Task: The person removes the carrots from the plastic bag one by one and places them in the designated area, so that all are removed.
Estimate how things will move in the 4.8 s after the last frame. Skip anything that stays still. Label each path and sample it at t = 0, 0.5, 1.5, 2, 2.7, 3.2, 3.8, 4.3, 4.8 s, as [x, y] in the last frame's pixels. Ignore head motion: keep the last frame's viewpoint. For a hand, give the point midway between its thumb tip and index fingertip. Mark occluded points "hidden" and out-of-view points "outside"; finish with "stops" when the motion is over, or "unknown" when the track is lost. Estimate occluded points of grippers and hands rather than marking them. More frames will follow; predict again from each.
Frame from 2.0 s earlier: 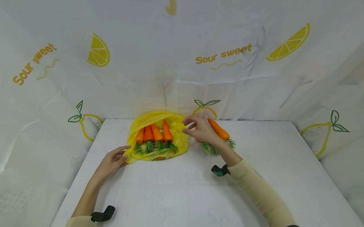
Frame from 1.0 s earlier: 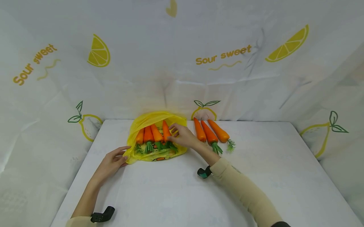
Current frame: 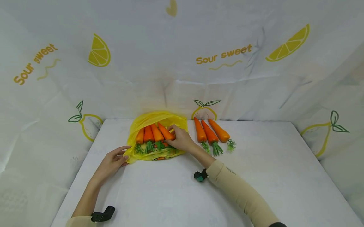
orange toy carrot with green leaves: [166, 132] [168, 131] [174, 131] [185, 129] [206, 121] [220, 120] [229, 124] [229, 129] [226, 130]
right hand: [170, 136] [173, 134] [181, 136] [192, 133] [213, 126] [228, 124] [235, 127] [235, 131] [232, 133]

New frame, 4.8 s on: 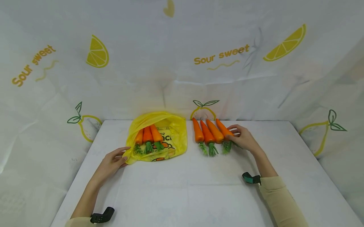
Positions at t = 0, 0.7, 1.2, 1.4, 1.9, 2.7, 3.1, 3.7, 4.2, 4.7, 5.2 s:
right hand: [231, 133] [231, 133] [235, 130] [235, 128] [229, 125] [210, 125] [202, 126] [188, 126] [180, 128] [170, 132] [163, 135]

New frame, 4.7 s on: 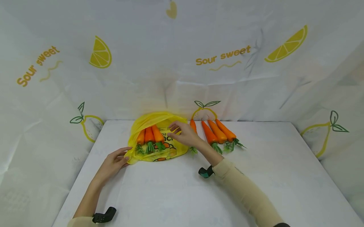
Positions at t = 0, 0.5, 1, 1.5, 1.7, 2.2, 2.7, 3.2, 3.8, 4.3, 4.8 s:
orange toy carrot with broad leaves: [158, 134] [158, 134] [158, 134] [159, 133] [160, 133] [162, 135] [166, 134] [175, 133] [195, 124] [214, 122] [226, 123]
right hand: [172, 132] [165, 136] [161, 137] [163, 137] [164, 138] [168, 139] [175, 138] [185, 137] [205, 129] [223, 126] [235, 126]

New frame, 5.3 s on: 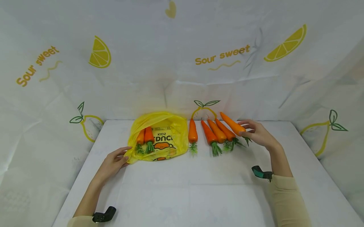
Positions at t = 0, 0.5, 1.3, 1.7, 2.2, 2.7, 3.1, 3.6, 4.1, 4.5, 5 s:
orange toy carrot with broad leaves: [234, 125] [235, 128] [229, 131] stops
right hand: [243, 128] [243, 131] [237, 134] [235, 135] [236, 133] [238, 130] [237, 128] [232, 127] [224, 125] [217, 125] [207, 126]

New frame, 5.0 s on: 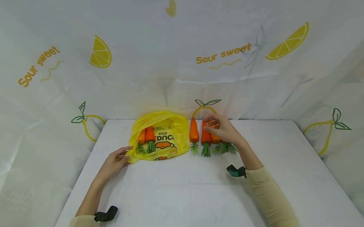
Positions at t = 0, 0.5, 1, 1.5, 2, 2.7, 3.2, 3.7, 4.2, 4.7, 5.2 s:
dark orange toy carrot with green stalks: [150, 135] [150, 135] [150, 135] [150, 135] [150, 135] [150, 135] [151, 136] [151, 135] [155, 136] [158, 135] [163, 134]
right hand: [209, 125] [196, 126] [181, 127] [171, 131] [162, 133] [151, 138] [150, 139] [152, 140] [156, 137] [161, 136] [167, 137]

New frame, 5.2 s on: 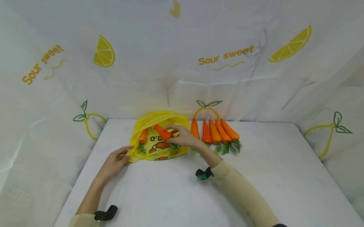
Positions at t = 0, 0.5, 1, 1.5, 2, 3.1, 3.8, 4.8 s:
dark orange toy carrot with green stalks: [164, 134] [172, 134] [183, 132] [195, 127] [211, 123] [237, 124] [240, 128] [239, 131]
right hand: [168, 137] [178, 138] [190, 136] [203, 132] [219, 127] [246, 127] [248, 132] [247, 134]

